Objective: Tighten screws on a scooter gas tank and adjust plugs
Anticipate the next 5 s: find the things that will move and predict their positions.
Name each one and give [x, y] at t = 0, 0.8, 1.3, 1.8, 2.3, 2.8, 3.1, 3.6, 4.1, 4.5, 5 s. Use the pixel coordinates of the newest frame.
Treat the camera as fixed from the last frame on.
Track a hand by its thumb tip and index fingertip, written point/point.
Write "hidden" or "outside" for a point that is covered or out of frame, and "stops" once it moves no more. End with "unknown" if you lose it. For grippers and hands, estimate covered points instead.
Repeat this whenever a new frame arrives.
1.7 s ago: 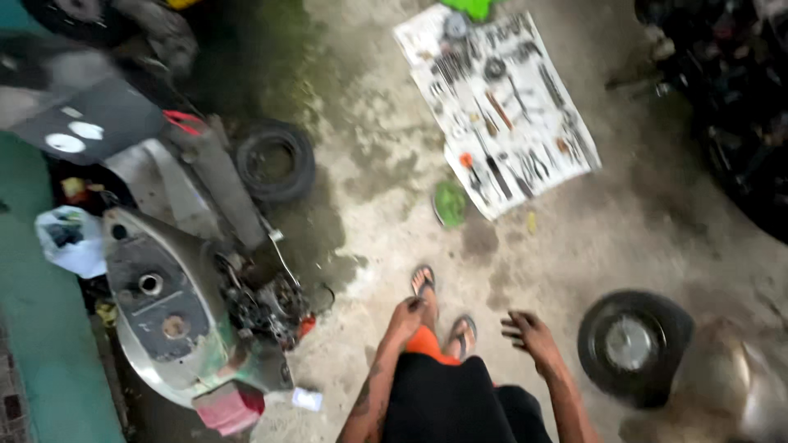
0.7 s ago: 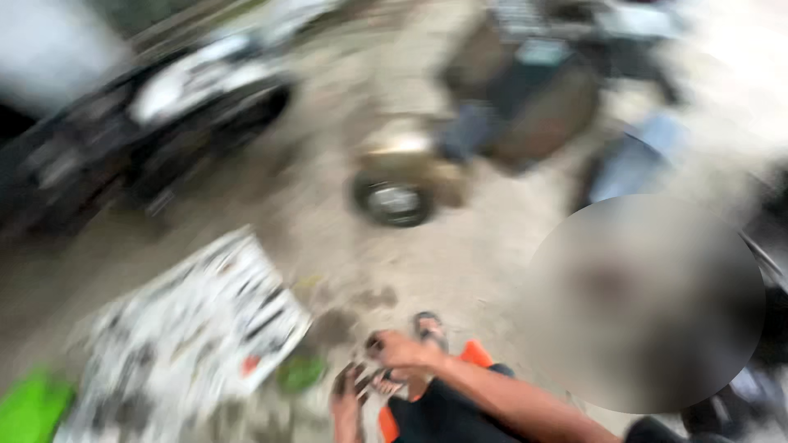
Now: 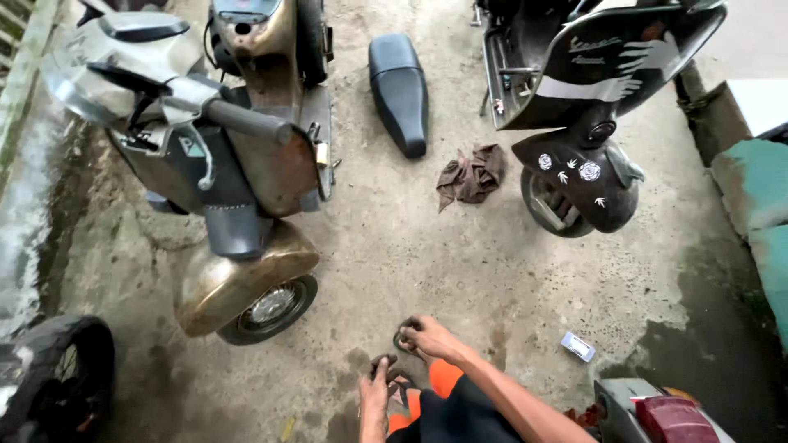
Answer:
red coil shock absorber: hidden [304, 162] [304, 162] [304, 162] [304, 162] [303, 159] [302, 156] [328, 141] [304, 117] [293, 132] [294, 143]
grimy metal spark plug: hidden [336, 152] [336, 152] [334, 151] [350, 153] [333, 178] [341, 188] [327, 175] [310, 160] [264, 99] [259, 88]
left hand: [384, 360]/[392, 357] [404, 178]/[407, 181] [362, 140]/[364, 145] [338, 152]/[335, 155] [355, 155]/[354, 160] [323, 179]/[326, 180] [330, 191]/[335, 189] [338, 157]/[340, 167] [312, 156]/[312, 162] [274, 98]/[266, 103] [270, 87]/[264, 94]
right hand: [402, 328]/[402, 335] [439, 140]/[434, 148] [373, 112]/[371, 118] [355, 140]/[354, 147] [343, 130]/[341, 130] [317, 161]/[301, 149] [316, 160]/[303, 150] [341, 145]/[348, 145] [322, 126]/[327, 128] [317, 140]/[312, 134] [320, 155]/[306, 150]

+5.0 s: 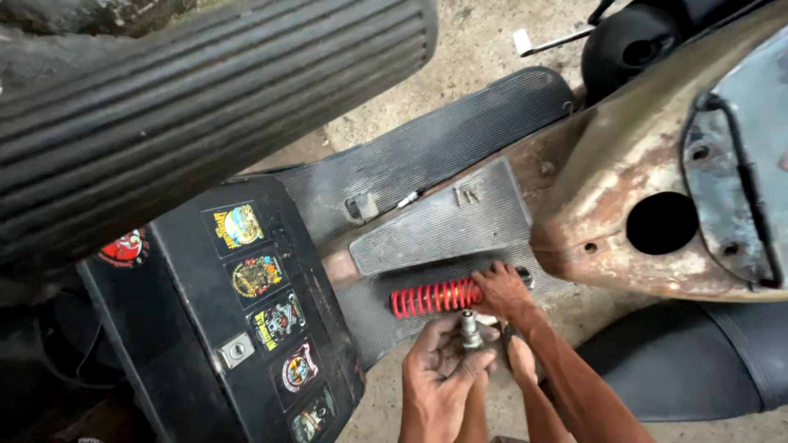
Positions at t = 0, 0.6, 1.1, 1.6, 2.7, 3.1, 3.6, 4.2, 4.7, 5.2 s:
grimy metal spark plug: [470, 330] [414, 293] hidden hidden [442, 318] [444, 320] [445, 328] [428, 348] [461, 335] [458, 330]
white ceramic spark plug with black tip: [410, 198] [410, 198] [407, 195] [415, 212] [438, 302] [439, 307] [444, 312] [433, 330] [459, 310] [458, 309]
small metal screws: [465, 194] [465, 194] [465, 194] [465, 194] [493, 246] [463, 259] [472, 262] [483, 266] [502, 242] [486, 206]
left hand: [489, 352]/[474, 320] [435, 284]/[430, 280] [408, 193]/[400, 196] [417, 210]/[415, 211] [436, 296]/[442, 292] [436, 302]/[441, 301] [441, 310]/[448, 306] [431, 327]/[441, 327] [456, 312]/[462, 311] [455, 304]/[463, 305]
right hand: [470, 317]/[475, 282] [458, 307]/[473, 269] [454, 272]/[458, 251] [467, 219]/[477, 197] [479, 237]/[493, 258] [455, 260]/[466, 268] [463, 280]/[483, 290] [466, 282]/[478, 263] [497, 252]/[498, 249] [486, 224]/[479, 216]

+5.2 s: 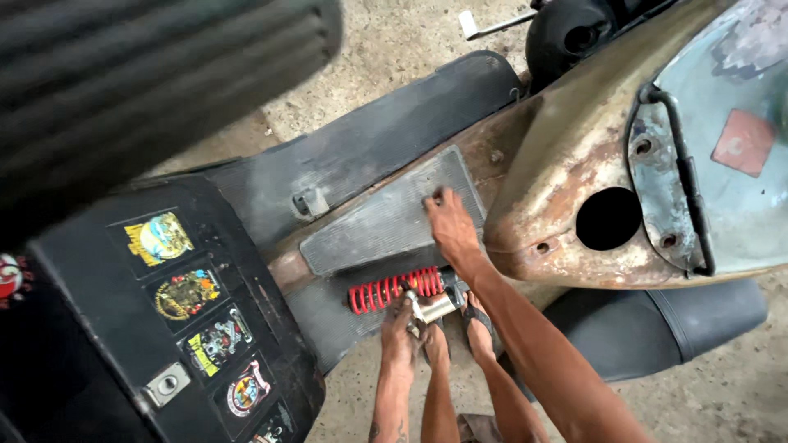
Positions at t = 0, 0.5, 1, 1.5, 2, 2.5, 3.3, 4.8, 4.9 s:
grimy metal spark plug: [412, 330] [441, 343] outside outside outside outside [618, 364] [621, 407] [609, 392]
white ceramic spark plug with black tip: [414, 303] [425, 311] [637, 427] outside [755, 411] outside [584, 344] [598, 383] [588, 369]
small metal screws: [437, 197] [540, 238] outside outside outside outside hidden hidden hidden
left hand: [411, 299]/[418, 298] [440, 308]/[440, 310] [640, 417]/[636, 404] [673, 428]/[661, 421] [766, 371]/[761, 367] outside [561, 338]/[543, 314] [569, 368]/[562, 359] [559, 354]/[552, 347]
right hand: [438, 215]/[431, 207] [482, 314]/[474, 311] outside outside outside outside [704, 312]/[672, 278] [560, 246]/[560, 236] [560, 247]/[557, 238]

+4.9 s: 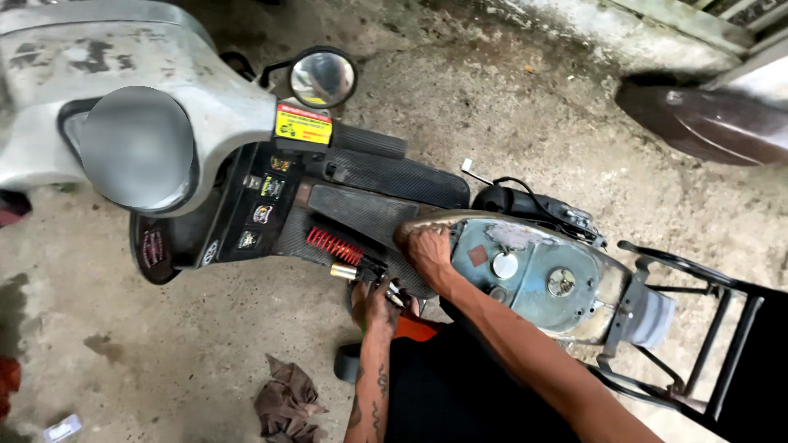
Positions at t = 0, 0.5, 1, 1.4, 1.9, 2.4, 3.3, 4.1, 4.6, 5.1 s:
grimy metal spark plug: [393, 298] [400, 300] [408, 304] [409, 302] hidden hidden hidden hidden hidden hidden
white ceramic spark plug with black tip: [393, 287] [400, 289] [409, 291] [410, 290] [429, 279] [443, 280] [432, 277] stops
small metal screws: hidden [514, 242] [529, 243] [495, 246] [471, 224] [475, 223] hidden hidden hidden hidden
left hand: [389, 273]/[388, 276] [397, 275]/[396, 277] [411, 274]/[408, 279] [413, 274]/[410, 281] [438, 275]/[430, 268] [458, 279]/[449, 272] [444, 277]/[439, 261] stops
right hand: [413, 240]/[416, 242] [511, 243]/[521, 240] [525, 244]/[520, 238] [491, 244]/[495, 240] [467, 231]/[468, 226] [473, 225]/[474, 222] [454, 238]/[460, 229] stops

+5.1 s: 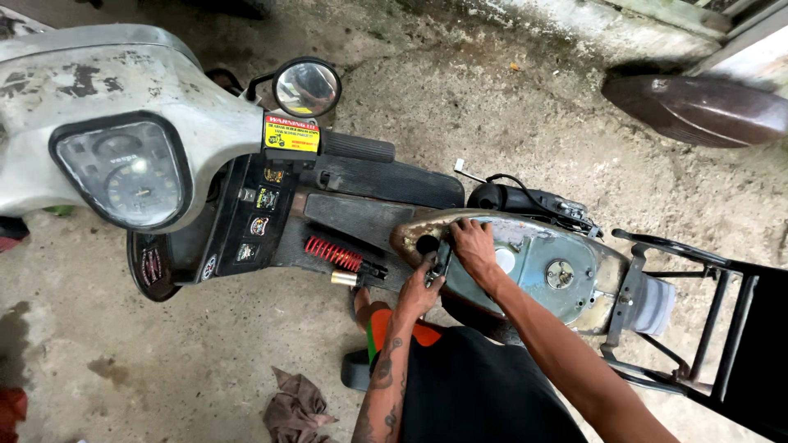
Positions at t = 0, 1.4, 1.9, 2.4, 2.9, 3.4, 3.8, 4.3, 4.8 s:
right hand: [447, 238]/[453, 232] [447, 239]/[457, 229] [516, 253]/[523, 244] [461, 272]/[460, 264] [442, 276]/[446, 264] [435, 282]/[447, 264] [440, 279]/[448, 259] stops

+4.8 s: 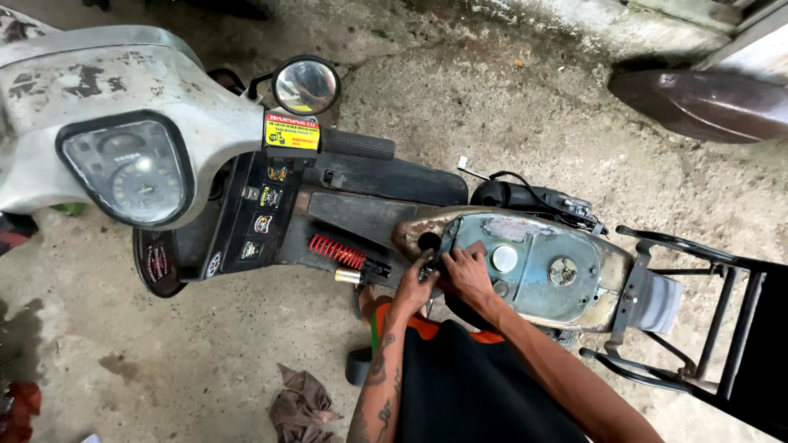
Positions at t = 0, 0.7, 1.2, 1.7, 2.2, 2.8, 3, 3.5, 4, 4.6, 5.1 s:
grimy metal spark plug: hidden hidden [416, 289] [412, 288] [415, 279] [419, 287] [417, 280] [430, 288] [428, 276] [481, 305] [507, 329]
white ceramic spark plug with black tip: [425, 272] [421, 265] [416, 276] [417, 273] [426, 265] [432, 269] [430, 265] [438, 267] [437, 259] [511, 280] [535, 295]
left hand: [439, 271]/[434, 259] [436, 265]/[430, 255] [427, 265]/[425, 261] [426, 273]/[420, 265] [436, 276]/[435, 252] [443, 285]/[442, 257] [444, 282]/[440, 255] [399, 250]/[441, 237] [441, 281]/[442, 244] [508, 314]/[469, 233] [533, 348]/[502, 253]
right hand: [437, 273]/[447, 258] [439, 276]/[447, 259] [440, 273]/[446, 260] [442, 273]/[448, 261] [437, 277]/[444, 267] [438, 275]/[437, 249] [438, 272]/[444, 260] [441, 277]/[449, 273] [447, 256]/[447, 251] [525, 275]/[503, 259] [557, 288]/[509, 265]

